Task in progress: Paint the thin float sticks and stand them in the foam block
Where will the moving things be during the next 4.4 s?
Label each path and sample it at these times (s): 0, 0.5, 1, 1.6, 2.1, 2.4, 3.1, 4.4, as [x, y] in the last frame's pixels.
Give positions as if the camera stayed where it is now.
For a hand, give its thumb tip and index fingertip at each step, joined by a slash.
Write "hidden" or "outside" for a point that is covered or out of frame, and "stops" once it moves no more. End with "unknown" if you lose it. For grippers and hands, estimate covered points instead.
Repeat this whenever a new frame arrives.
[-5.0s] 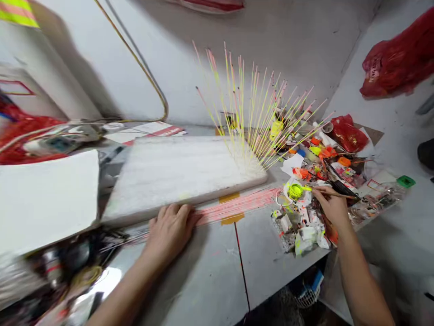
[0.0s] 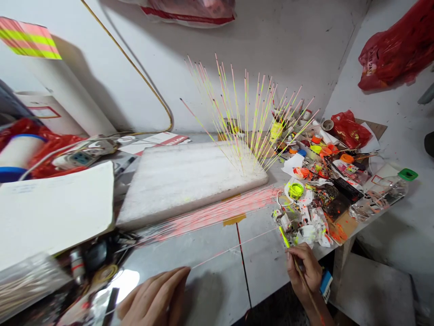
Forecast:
paintbrush with yellow tip: [300, 274] [303, 273] [298, 279] [289, 281] [291, 278] [282, 286] [282, 285] [263, 296]
thin pink float stick: hidden hidden [213, 257] [207, 263] [209, 261] [207, 263] [206, 264] [203, 267]
right hand: [291, 255]/[287, 255] [293, 254]/[290, 252] [289, 262]/[285, 261] [279, 263]/[275, 263] [283, 261]/[279, 259] [275, 270]/[270, 271] [273, 268]/[268, 268] [258, 283]/[252, 286]

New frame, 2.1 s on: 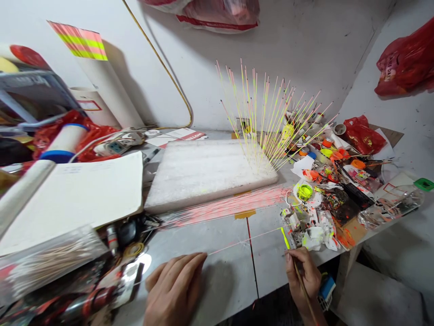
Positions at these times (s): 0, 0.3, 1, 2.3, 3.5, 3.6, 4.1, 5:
paintbrush with yellow tip: [298, 274] [289, 281] [288, 280] [271, 287] [250, 298] [244, 302] [237, 304] [225, 317]
thin pink float stick: [222, 249] [221, 250] [220, 251] [218, 254] [214, 257] [213, 258] [214, 258] [208, 260]
left hand: [197, 265]/[206, 258] [197, 264]/[206, 259] [196, 266]/[206, 260] [194, 268]/[206, 260] [193, 271]/[207, 263] [192, 271]/[207, 263] [194, 273]/[208, 262] [185, 275]/[202, 265]
right hand: [290, 258]/[287, 256] [282, 265]/[278, 265] [280, 263]/[276, 263] [266, 275]/[261, 276] [247, 287]/[241, 290] [242, 290]/[235, 293] [234, 289]/[227, 295] [225, 302]/[214, 308]

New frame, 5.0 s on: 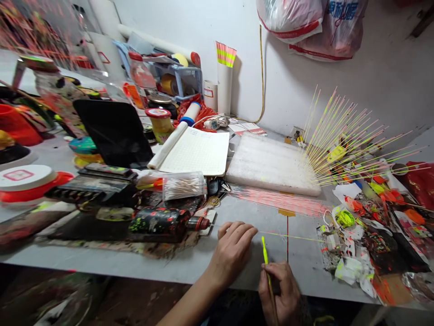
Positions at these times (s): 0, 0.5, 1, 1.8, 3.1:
paintbrush with yellow tip: [270, 283] [267, 280] [272, 279] [252, 282] [239, 281]
thin pink float stick: [263, 232] [256, 232] [256, 231] [229, 234] [214, 233]
left hand: [247, 234]/[258, 234] [250, 235]/[257, 234] [249, 235]/[258, 234] [230, 234]/[241, 232] [218, 232]/[229, 231]
right hand: [269, 272]/[264, 271] [265, 267]/[261, 266] [269, 270]/[265, 267] [251, 266]/[245, 264] [239, 268]/[232, 265]

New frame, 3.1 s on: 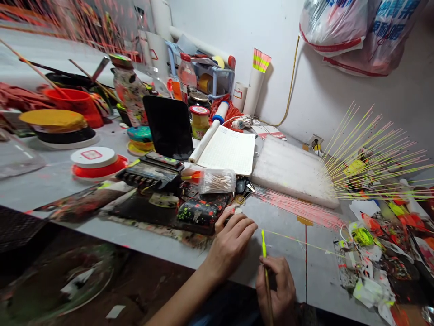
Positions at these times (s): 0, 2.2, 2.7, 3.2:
paintbrush with yellow tip: [267, 280] hidden hidden [367, 295]
thin pink float stick: [270, 232] [320, 129] [328, 135] [332, 136]
left hand: [249, 229]/[258, 230] [312, 171]/[310, 171] [310, 175]/[310, 176] [302, 191]/[300, 192]

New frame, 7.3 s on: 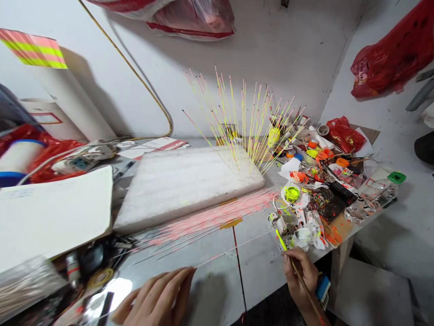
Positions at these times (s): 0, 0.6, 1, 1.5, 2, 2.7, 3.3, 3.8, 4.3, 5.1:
paintbrush with yellow tip: [298, 275] [299, 274] [301, 272] [284, 282] [286, 280] [276, 288] [274, 288] [268, 295] [259, 299] [248, 308]
thin pink float stick: [214, 258] [214, 259] [214, 259] [209, 262] [209, 263] [206, 265] [206, 267] [205, 267] [203, 269] [202, 270]
right hand: [287, 259]/[284, 257] [288, 257]/[285, 255] [290, 257]/[288, 254] [275, 267]/[271, 265] [276, 264]/[273, 262] [268, 273]/[263, 274] [266, 272]/[261, 272] [261, 281]/[257, 282] [252, 282]/[246, 284] [243, 294]/[235, 298]

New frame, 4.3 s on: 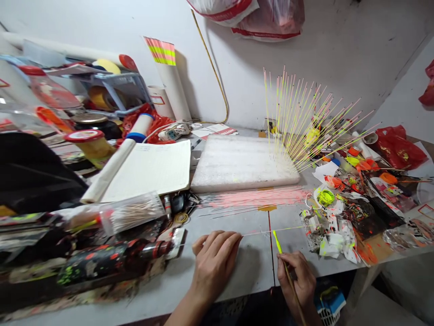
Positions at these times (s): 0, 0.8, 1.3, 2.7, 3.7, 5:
paintbrush with yellow tip: [289, 277] [280, 279] [276, 278] [261, 280] [255, 289] [250, 286]
thin pink float stick: [248, 235] [247, 235] [247, 236] [243, 238] [234, 240] [228, 241]
left hand: [235, 238]/[241, 237] [234, 238]/[240, 238] [235, 240]/[241, 239] [234, 241]/[241, 240] [212, 245]/[222, 243] [206, 248]/[216, 244]
right hand: [284, 261]/[279, 260] [276, 267]/[271, 267] [272, 263]/[267, 263] [259, 267]/[252, 268] [253, 278]/[247, 278] [247, 278]/[239, 278]

